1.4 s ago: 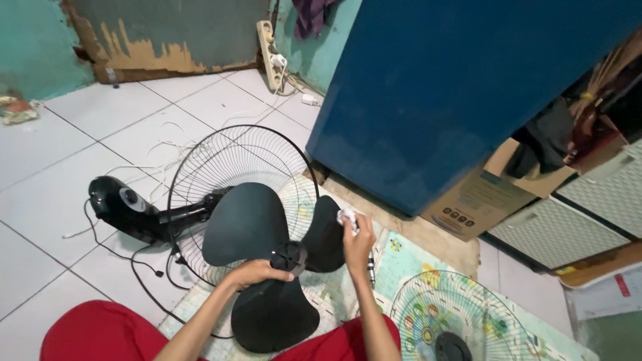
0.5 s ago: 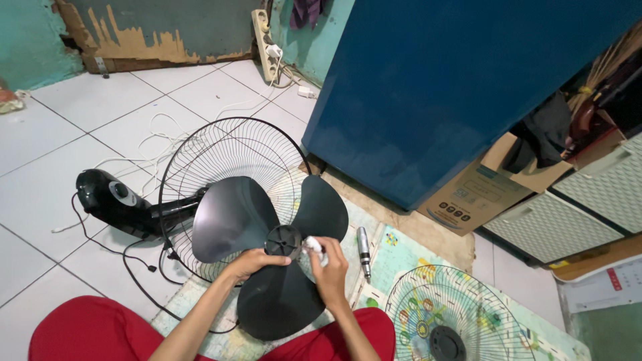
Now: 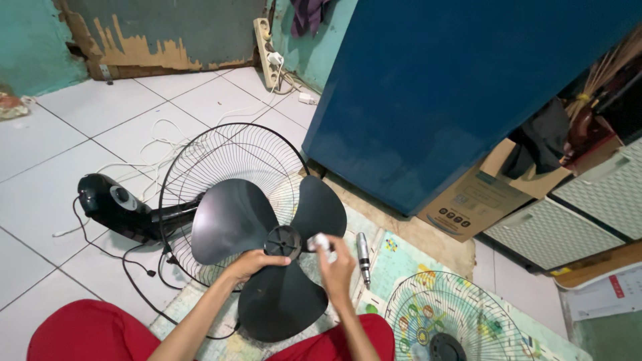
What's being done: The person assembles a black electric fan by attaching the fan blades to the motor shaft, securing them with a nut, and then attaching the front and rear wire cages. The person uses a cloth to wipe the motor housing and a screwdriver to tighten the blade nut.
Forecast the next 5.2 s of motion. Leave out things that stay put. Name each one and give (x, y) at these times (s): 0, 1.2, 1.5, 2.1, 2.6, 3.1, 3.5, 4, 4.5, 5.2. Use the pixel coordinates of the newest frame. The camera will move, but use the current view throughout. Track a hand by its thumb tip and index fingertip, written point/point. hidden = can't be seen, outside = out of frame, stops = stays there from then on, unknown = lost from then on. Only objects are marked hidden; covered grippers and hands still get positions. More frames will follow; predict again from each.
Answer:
black three-blade fan propeller: (282, 244) (287, 257) (286, 260) (282, 257) (278, 245) (281, 236) (281, 214) (273, 213) (261, 208) (262, 210)
crumpled white cloth: (321, 244) (347, 214) (331, 201) (348, 222) (339, 244) (313, 245) (278, 256) (272, 254) (313, 258) (322, 260)
left hand: (285, 261)/(287, 263) (292, 277)/(294, 277) (290, 280)/(287, 285) (285, 276)/(282, 282) (281, 261)/(284, 263) (276, 229)/(289, 238) (276, 210)/(280, 214) (262, 209)/(271, 206) (249, 202)/(274, 204) (247, 205)/(270, 204)
right hand: (320, 246)/(324, 239) (345, 214)/(353, 212) (328, 199)/(335, 197) (346, 219)/(353, 220) (337, 243)/(343, 243) (308, 245)/(311, 238) (283, 258)/(279, 246) (280, 260)/(278, 246) (317, 262)/(318, 252) (323, 261)/(326, 254)

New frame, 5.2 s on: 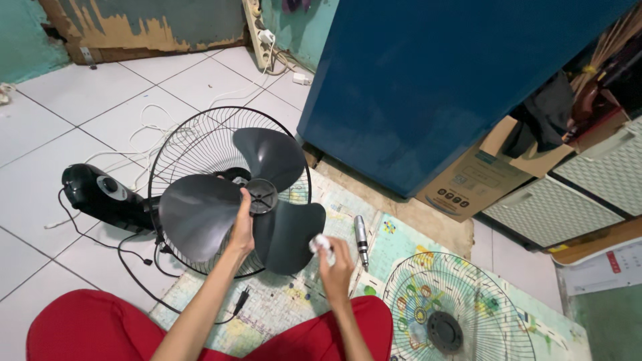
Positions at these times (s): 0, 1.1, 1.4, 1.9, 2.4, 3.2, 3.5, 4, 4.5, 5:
black three-blade fan propeller: (259, 197) (346, 218) (413, 264) (451, 315) (446, 334) (436, 316) stops
crumpled white cloth: (321, 246) (403, 270) (454, 326) hidden hidden outside (452, 337) (353, 259) (310, 248) (229, 190)
left hand: (243, 191)/(267, 190) (361, 239)/(358, 202) (402, 271)/(429, 245) (438, 324)/(477, 318) (420, 343)/(439, 327) (406, 326)/(412, 324) (398, 296)/(400, 287) (224, 240)/(225, 231) (179, 217)/(164, 200) (144, 211)/(144, 199)
right hand: (322, 246)/(325, 239) (394, 269)/(397, 261) (461, 323)/(446, 317) outside outside outside (448, 334)/(437, 325) (347, 264)/(352, 245) (314, 256)/(318, 247) (244, 208)/(247, 196)

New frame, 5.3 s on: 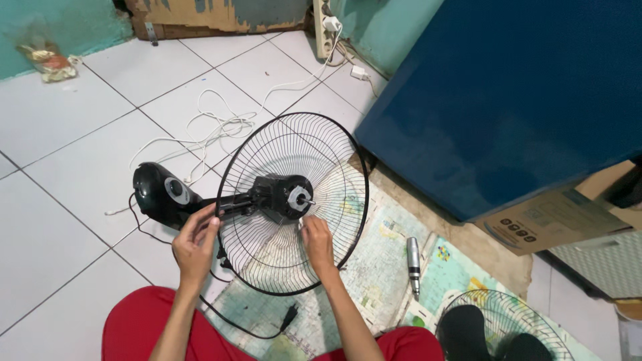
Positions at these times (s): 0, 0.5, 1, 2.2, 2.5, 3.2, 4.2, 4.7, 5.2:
crumpled white cloth: (303, 223) (336, 262) hidden (400, 288) stops
left hand: (216, 220)/(214, 206) (215, 222)/(215, 208) (223, 224)/(217, 212) (232, 221)/(223, 198) stops
right hand: (304, 229)/(305, 219) (332, 260)/(332, 256) (370, 273)/(390, 267) (298, 214)/(299, 191) (307, 206)/(337, 187) (299, 217)/(305, 193) (295, 212)/(302, 192) (297, 218)/(302, 196) (292, 206)/(310, 193)

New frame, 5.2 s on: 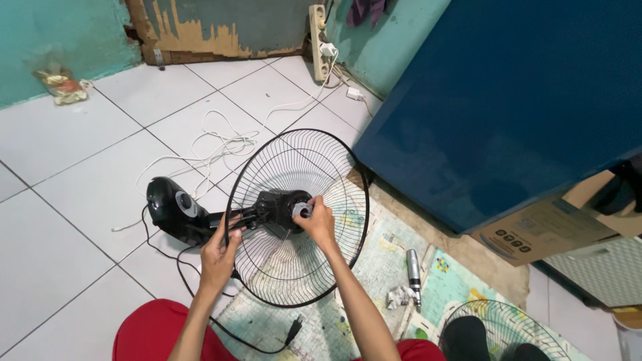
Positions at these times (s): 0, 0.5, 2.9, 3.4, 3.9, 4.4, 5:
black-rimmed rear wire cage: (297, 216) (298, 218) hidden hidden hidden (307, 221) (308, 223)
gray plastic locking nut: (302, 212) (303, 215) outside outside outside stops
right hand: (295, 216)/(312, 203) (313, 226)/(298, 209) outside outside (478, 320)/(489, 314) (377, 261)/(381, 256) (365, 262)/(362, 260)

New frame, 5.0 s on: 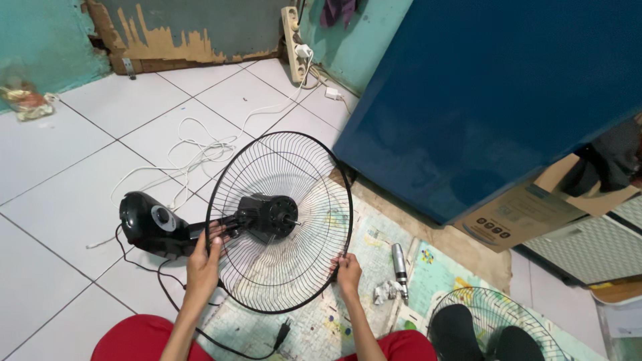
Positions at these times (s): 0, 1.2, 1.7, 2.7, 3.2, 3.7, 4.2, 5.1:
black-rimmed rear wire cage: (280, 221) (299, 252) (320, 231) (333, 212) (291, 219) (278, 220) (256, 229) (482, 302)
left hand: (217, 239)/(217, 223) (230, 262)/(233, 250) (221, 267)/(232, 245) (204, 292)/(225, 260) (159, 317)/(176, 281) (155, 311)/(174, 280) (144, 329)/(149, 300) (384, 298)/(382, 275)
right hand: (341, 254)/(338, 253) (367, 295)/(363, 290) (391, 281)/(388, 273) (408, 273)/(392, 255) (388, 270)/(367, 255) (367, 271)/(361, 257) (349, 274)/(345, 259) outside

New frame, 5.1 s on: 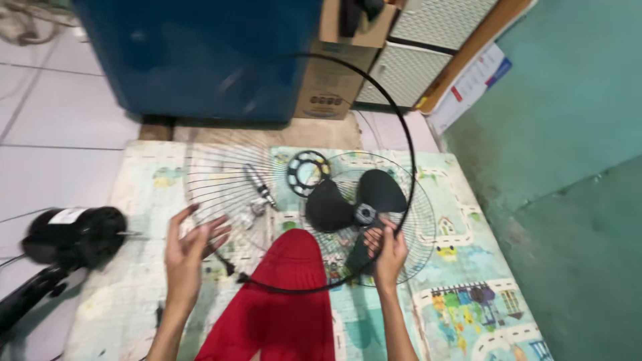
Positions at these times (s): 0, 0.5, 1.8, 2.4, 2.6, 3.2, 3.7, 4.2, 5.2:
black-rimmed rear wire cage: (306, 173) (390, 199) (379, 205) (355, 202) stops
black fan motor body with base: (45, 276) (45, 276) (45, 276) (45, 276) (45, 276) (70, 289) (92, 268) (121, 211) (128, 142)
left hand: (204, 226)/(198, 207) (315, 196)/(314, 183) (315, 205)/(311, 197) (147, 229)/(138, 213) (33, 271)/(9, 258) outside outside (117, 282)/(62, 280) (178, 301)/(190, 294)
right hand: (390, 228)/(383, 220) (437, 265)/(432, 259) (433, 251)/(442, 255) (262, 201)/(258, 196) (169, 245)/(162, 247) (68, 256)/(81, 258) (68, 239)/(84, 239) (48, 225)/(49, 207) (60, 156)/(74, 146)

